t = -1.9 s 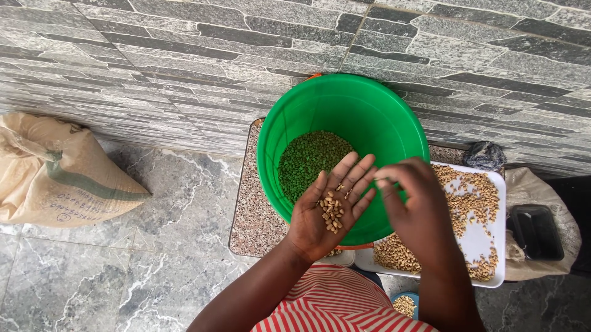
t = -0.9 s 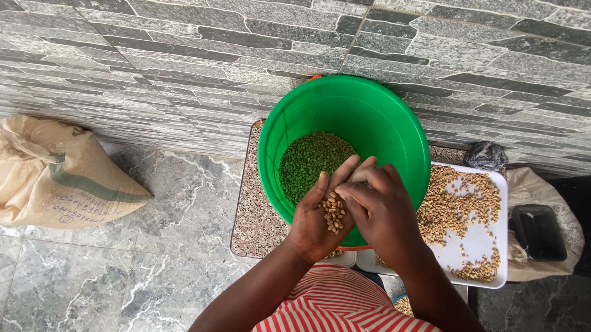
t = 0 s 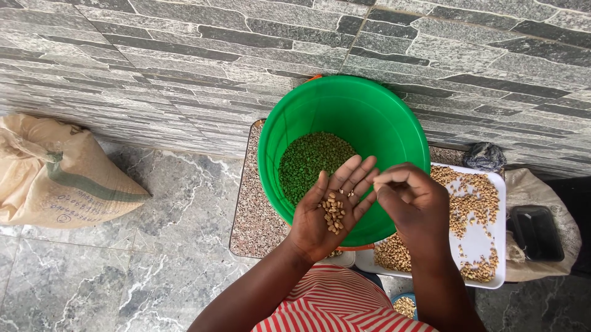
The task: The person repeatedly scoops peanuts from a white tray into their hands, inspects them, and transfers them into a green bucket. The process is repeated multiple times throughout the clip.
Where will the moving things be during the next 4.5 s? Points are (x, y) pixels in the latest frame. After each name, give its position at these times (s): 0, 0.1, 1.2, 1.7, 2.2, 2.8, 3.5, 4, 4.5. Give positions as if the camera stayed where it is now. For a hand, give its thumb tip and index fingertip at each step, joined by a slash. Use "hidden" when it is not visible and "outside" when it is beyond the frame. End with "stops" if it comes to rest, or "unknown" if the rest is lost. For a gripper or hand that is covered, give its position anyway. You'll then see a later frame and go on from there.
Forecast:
left hand: (321, 168)/(360, 156) (320, 168)/(360, 155) (316, 168)/(354, 153) stops
right hand: (378, 188)/(377, 182) (383, 182)/(383, 176) (340, 223)/(330, 198) (355, 206)/(354, 196) (349, 228)/(347, 200) (348, 214)/(349, 202) (345, 212)/(348, 201) (344, 213)/(340, 199) (359, 214)/(358, 202)

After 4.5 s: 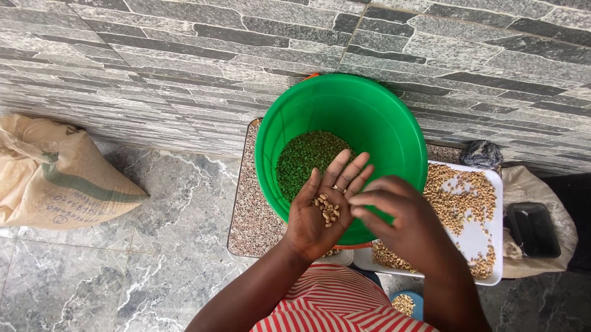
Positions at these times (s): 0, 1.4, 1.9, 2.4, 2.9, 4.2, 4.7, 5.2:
right hand: (358, 212)/(357, 201) (333, 232)/(334, 217) (334, 227)/(338, 219) (341, 219)/(343, 210) (331, 220)/(329, 205) (350, 212)/(351, 200) (327, 238)/(323, 213) (361, 212)/(361, 203)

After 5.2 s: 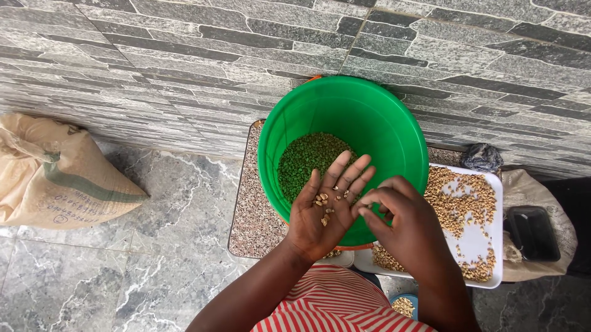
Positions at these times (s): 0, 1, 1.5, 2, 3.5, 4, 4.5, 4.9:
handful of peanuts: (325, 207) (327, 205) (332, 205) (333, 205) (335, 210) (337, 211) (336, 211) (325, 225)
left hand: (313, 168)/(350, 152) (317, 170)/(353, 155) (317, 170)/(357, 158) (313, 167)/(355, 155) (310, 166)/(355, 155) (318, 168)/(355, 156) (315, 169)/(353, 156) (319, 192)/(350, 187)
right hand: (363, 215)/(363, 205) (341, 229)/(341, 218) (344, 229)/(345, 213) (348, 224)/(355, 213) (371, 200)/(372, 184) (348, 215)/(349, 206) (339, 234)/(341, 213) (402, 226)/(394, 234)

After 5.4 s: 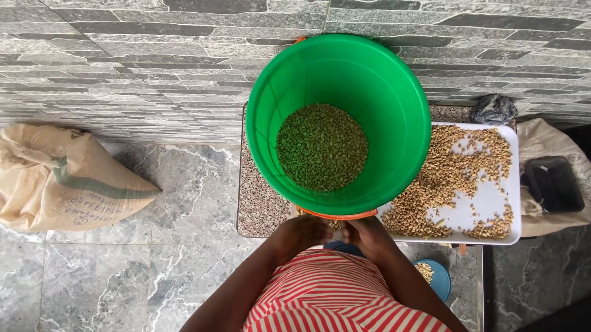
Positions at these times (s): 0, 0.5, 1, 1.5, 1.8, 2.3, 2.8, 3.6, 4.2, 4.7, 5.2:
left hand: (309, 217)/(325, 224) (324, 220)/(321, 206) (324, 217)/(324, 207) (327, 221)/(324, 213) (324, 223)/(322, 217) (331, 246)/(335, 241) (363, 211)/(364, 185) (418, 193)/(418, 190) (423, 189)/(423, 188) (419, 191)/(419, 191) (403, 200)/(401, 195)
right hand: (346, 210)/(344, 218) (343, 206)/(337, 204) (342, 218)/(336, 207) (344, 221)/(336, 202) (344, 223)/(337, 203) (336, 250)/(334, 235) (479, 150)/(488, 141) (419, 170)/(422, 176) (450, 171)/(438, 170) (450, 175)/(443, 174) (424, 133)/(425, 132)

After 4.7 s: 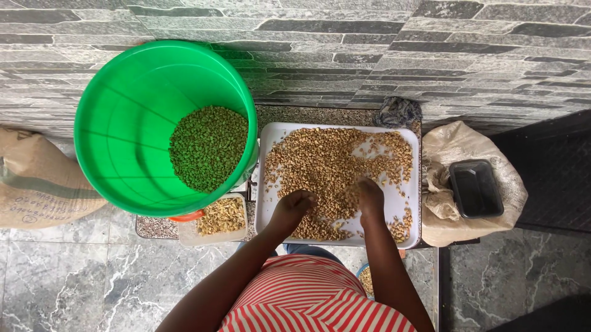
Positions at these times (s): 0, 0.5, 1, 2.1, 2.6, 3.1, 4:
handful of peanuts: hidden hidden hidden (279, 217) (201, 260) (111, 272) (155, 259)
left hand: (311, 201)/(316, 200) (295, 209)/(299, 204) (298, 207)/(303, 203) (268, 189)/(296, 177) (201, 228)/(227, 227) (95, 245)/(121, 227) (163, 231)/(175, 240)
right hand: (360, 182)/(355, 181) (332, 139)/(334, 139) (323, 155)/(322, 170) (328, 195)/(290, 174) (217, 230)/(198, 214) (184, 276)/(181, 257) (146, 267)/(145, 255)

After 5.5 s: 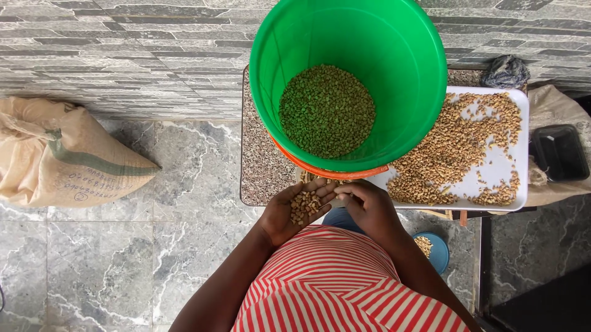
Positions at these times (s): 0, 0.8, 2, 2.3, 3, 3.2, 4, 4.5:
handful of peanuts: (305, 206) (310, 203) (318, 202) (315, 207) (319, 204) (318, 203) (315, 210) (321, 198)
left hand: (299, 182)/(325, 180) (307, 184)/(331, 177) (306, 172)/(334, 174) (308, 176)/(330, 180) (312, 181)/(332, 180) (309, 175)/(337, 177) (309, 177)/(331, 180) (308, 173)/(331, 170)
right hand: (341, 197)/(337, 188) (344, 195)/(352, 183) (350, 185)/(352, 175) (319, 201)/(310, 188) (337, 194)/(337, 189) (350, 187)/(353, 183) (318, 205)/(311, 196) (346, 194)/(347, 187)

